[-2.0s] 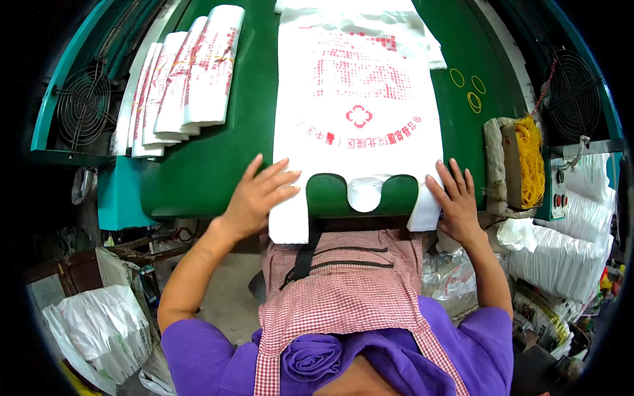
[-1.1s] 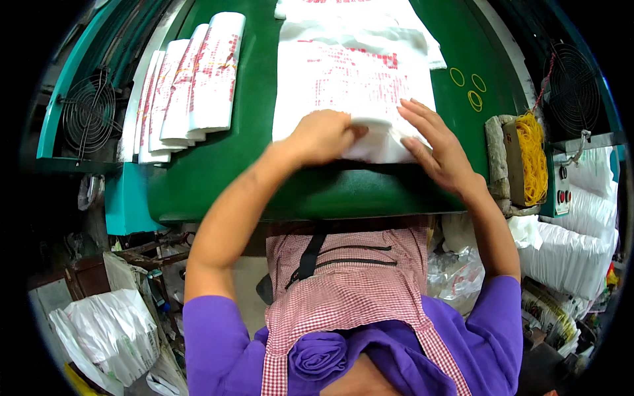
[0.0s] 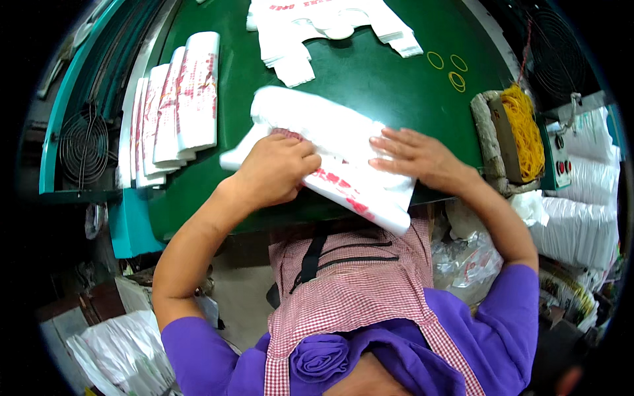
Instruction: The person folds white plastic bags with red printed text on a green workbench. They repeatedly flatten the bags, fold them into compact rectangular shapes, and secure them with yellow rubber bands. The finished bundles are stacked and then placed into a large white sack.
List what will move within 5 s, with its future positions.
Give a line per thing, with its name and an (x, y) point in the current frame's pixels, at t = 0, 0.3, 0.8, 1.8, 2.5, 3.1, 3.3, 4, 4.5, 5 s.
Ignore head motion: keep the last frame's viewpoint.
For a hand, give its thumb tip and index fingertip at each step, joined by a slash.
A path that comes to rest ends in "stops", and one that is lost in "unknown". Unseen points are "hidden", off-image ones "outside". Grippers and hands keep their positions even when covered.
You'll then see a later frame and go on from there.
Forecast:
stack of white printed plastic bags: (332, 153) (335, 150) (348, 156) (312, 141) (211, 94) (219, 81) stops
stack of white printed plastic bags: (322, 20) (322, 20) (322, 20) (322, 20) (322, 20) (330, 82) (339, 107) (338, 104) (328, 92) (332, 89)
yellow rubber band: (457, 81) (457, 81) (457, 81) (381, 159) (264, 98) (216, 79) (216, 79) (216, 79) hidden hidden
left hand: (294, 179)/(313, 164) (314, 168)/(326, 154) (326, 143)/(325, 115) (288, 176)/(299, 142) (236, 137)/(231, 110) (287, 195)/(284, 158) (275, 231)/(299, 204) (326, 145)/(331, 125) (339, 125)/(343, 127) (333, 136)/(342, 117)
right hand: (403, 164)/(373, 163) (420, 172)/(401, 151) (398, 121)/(402, 109) (434, 98)/(407, 43) (242, 86)/(236, 70) (367, 161)/(362, 141) (424, 213)/(408, 168) (347, 147)/(349, 130) (376, 137)/(370, 104) (389, 176)/(390, 139)

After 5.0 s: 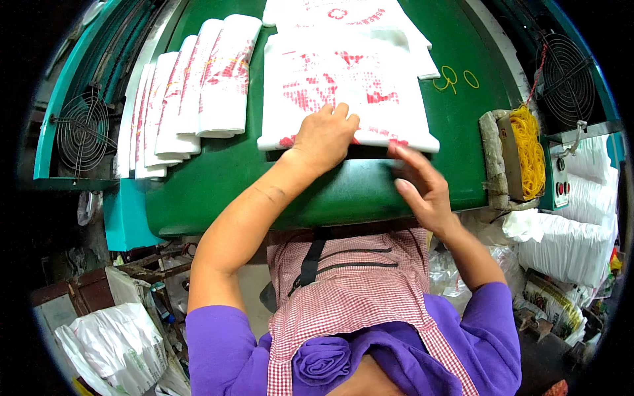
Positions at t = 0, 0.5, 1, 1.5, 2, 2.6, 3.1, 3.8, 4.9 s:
stack of white printed plastic bags: (344, 94) (335, 162) (346, 162) (354, 167) (350, 150) (326, 185) (282, 73) (247, 55) (247, 55)
stack of white printed plastic bags: (342, 15) (342, 15) (342, 15) (342, 15) (342, 15) (342, 15) (342, 15) (344, 85) (366, 105)
yellow rubber band: (449, 74) (449, 74) (449, 74) (449, 74) (428, 82) (354, 117) (268, 59) hidden hidden
left hand: (340, 141)/(350, 122) (307, 192)/(316, 176) (333, 190)/(340, 175) (349, 175)/(352, 137) (334, 156)/(333, 132) (319, 181)/(323, 139) (260, 87)/(249, 57) (300, 202)/(309, 162) (338, 196)/(366, 178)
right hand: (395, 186)/(398, 149) (407, 185)/(380, 181) (408, 205)/(402, 171) (409, 113)/(411, 100) (381, 114)/(376, 102) (427, 158)/(404, 98) (269, 75)/(281, 51) (386, 170)/(374, 151) (373, 159)/(372, 147)

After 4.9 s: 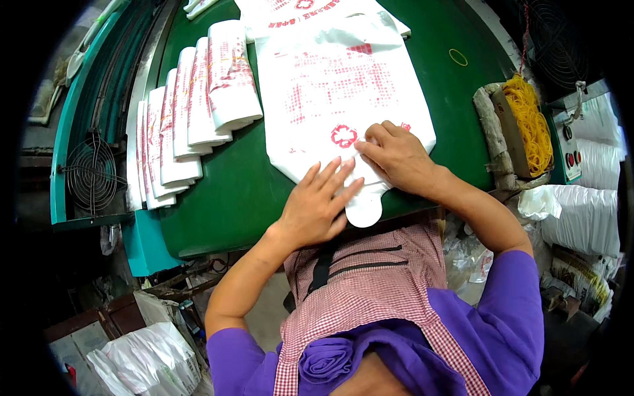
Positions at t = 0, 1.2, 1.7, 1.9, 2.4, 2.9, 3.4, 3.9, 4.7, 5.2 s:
stack of white printed plastic bags: (342, 109) (344, 154) (351, 161) (351, 174) (356, 179) (299, 138) (319, 172) (231, 69) (238, 69) (238, 69)
stack of white printed plastic bags: (307, 12) (307, 12) (307, 12) (307, 12) (307, 12) (307, 12) (307, 12) (307, 12) (347, 116) (351, 112)
yellow rubber band: (458, 57) (458, 57) (458, 57) (458, 57) (450, 50) (421, 88) (332, 205) (275, 126) (233, 69) (233, 69)
left hand: (337, 202)/(361, 179) (314, 196)/(321, 177) (330, 180)/(340, 164) (328, 217)/(346, 192) (350, 178)/(342, 147) (281, 137)/(284, 122) (309, 158)/(300, 128) (264, 108)/(257, 81) (301, 243)/(321, 210) (350, 151)/(349, 144)
right hand: (367, 159)/(363, 146) (414, 171)/(391, 141) (428, 178)/(409, 156) (404, 216)/(401, 183) (426, 57)/(440, 53) (316, 129)/(313, 116) (397, 257)/(357, 246) (252, 74)/(249, 62) (441, 215)/(426, 170) (449, 191)/(436, 177)

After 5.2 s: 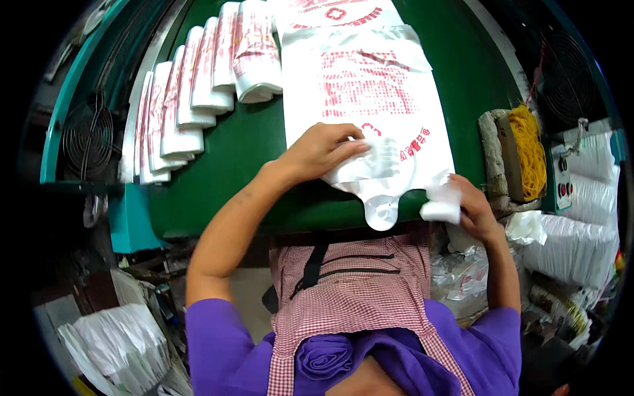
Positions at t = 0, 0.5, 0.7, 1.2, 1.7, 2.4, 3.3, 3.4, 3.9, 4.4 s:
stack of white printed plastic bags: (365, 114) (365, 113) (363, 101) (365, 97) (352, 164) (378, 182) (317, 175) (320, 161) (362, 98) (343, 166)
small bunch of yellow rubber bands: hidden hidden hidden hidden hidden hidden (542, 139) (536, 108) (451, 74) (451, 74)
left hand: (359, 152)/(357, 145) (351, 193)/(378, 175) (352, 135)/(361, 127) (345, 142)/(360, 125) (316, 182)/(334, 170) (326, 179)/(327, 162) (293, 167)/(299, 146) (295, 153)/(301, 133) (320, 112)/(333, 86) (336, 148)/(332, 119)
right hand: (446, 204)/(436, 189) (391, 156)/(387, 137) (390, 160)/(391, 123) (404, 188)/(395, 168) (414, 188)/(390, 176) (410, 190)/(416, 176) (541, 144)/(545, 145) (537, 115)/(540, 116) (393, 87)/(388, 81) (427, 204)/(415, 193)

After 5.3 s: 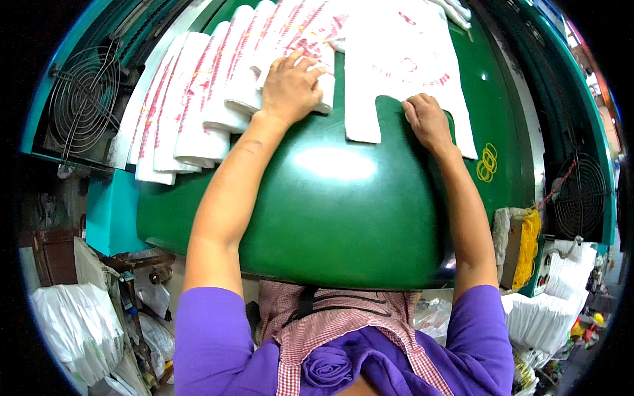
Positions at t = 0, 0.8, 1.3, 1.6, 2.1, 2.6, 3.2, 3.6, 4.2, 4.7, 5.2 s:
stack of white printed plastic bags: (315, 54) (326, 76) stops
stack of white printed plastic bags: (406, 59) (417, 197) (420, 186) (423, 184) (422, 185) (403, 232) (403, 234) (399, 230) (400, 245) (434, 208) (333, 230)
left hand: (317, 83)/(325, 69) (310, 259)/(331, 250) (388, 212)/(399, 201) (377, 250)/(402, 241) (377, 233)/(404, 213) (339, 256)/(357, 248) (370, 241)/(380, 228) (371, 211)/(377, 186) (386, 251)/(382, 219) (419, 206)/(426, 182) (309, 218)/(307, 186)
right hand: (405, 103)/(408, 104) (437, 284)/(444, 261) (416, 228)/(420, 211) (423, 221)/(430, 197) (412, 250)/(426, 221) (441, 249)/(443, 217) (438, 279)/(436, 246) (433, 225)/(433, 216) (498, 149)/(499, 152) (479, 189)/(469, 174) (381, 291)/(376, 278)

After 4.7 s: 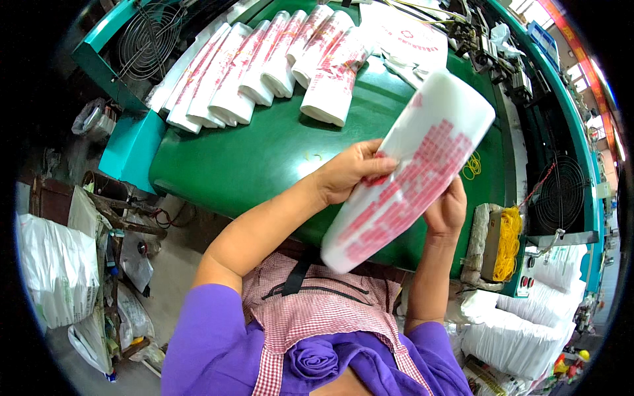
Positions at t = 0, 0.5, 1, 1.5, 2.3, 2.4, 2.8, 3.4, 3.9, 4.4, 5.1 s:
stack of white printed plastic bags: (411, 170) (326, 183) (233, 153) (384, 124) (311, 104) (314, 97) (318, 65) (321, 47) stops
stack of white printed plastic bags: (406, 38) (406, 38) (406, 38) (406, 38) (406, 38) (406, 38) (402, 47) (376, 113) (386, 135) (377, 133) (370, 147)
rolled bundle of white bags: (238, 75) (238, 75) (238, 75) (238, 75) (228, 78) (220, 96) (237, 72) (226, 88) hidden hidden hidden
rolled bundle of white bags: (216, 76) (216, 76) (216, 76) (216, 76) (200, 116) (196, 116) (211, 90) (198, 87) hidden hidden hidden
rolled bundle of white bags: (196, 79) (196, 79) (196, 79) (196, 79) (187, 101) (184, 98) (193, 90) (179, 106) hidden hidden hidden
rolled bundle of white bags: (193, 67) (193, 67) (193, 67) (193, 67) (176, 92) (173, 88) (186, 79) (174, 95) hidden hidden hidden
white plastic offcuts: hidden (413, 79) (413, 79) (413, 79) (413, 79) (413, 79) (413, 79) (435, 154) (534, 317) (483, 304) hidden
left hand: (397, 164)/(406, 153) (308, 170)/(310, 149) (215, 142)/(231, 135) (304, 73)/(303, 48) (287, 117)/(289, 84) (316, 167)/(330, 135) (310, 122)/(323, 95) (331, 116)/(344, 111) (309, 175)/(335, 170) (300, 187)/(315, 186) (278, 203)/(303, 193)
right hand: (453, 166)/(444, 154) (362, 240)/(359, 227) (412, 151)/(416, 150) (385, 112)/(392, 101) (291, 103)/(311, 72) (320, 114)/(321, 77) (408, 83)/(406, 79) (438, 204)/(436, 185) (541, 329)/(547, 326) (461, 286)/(459, 288) (411, 254)/(419, 224)

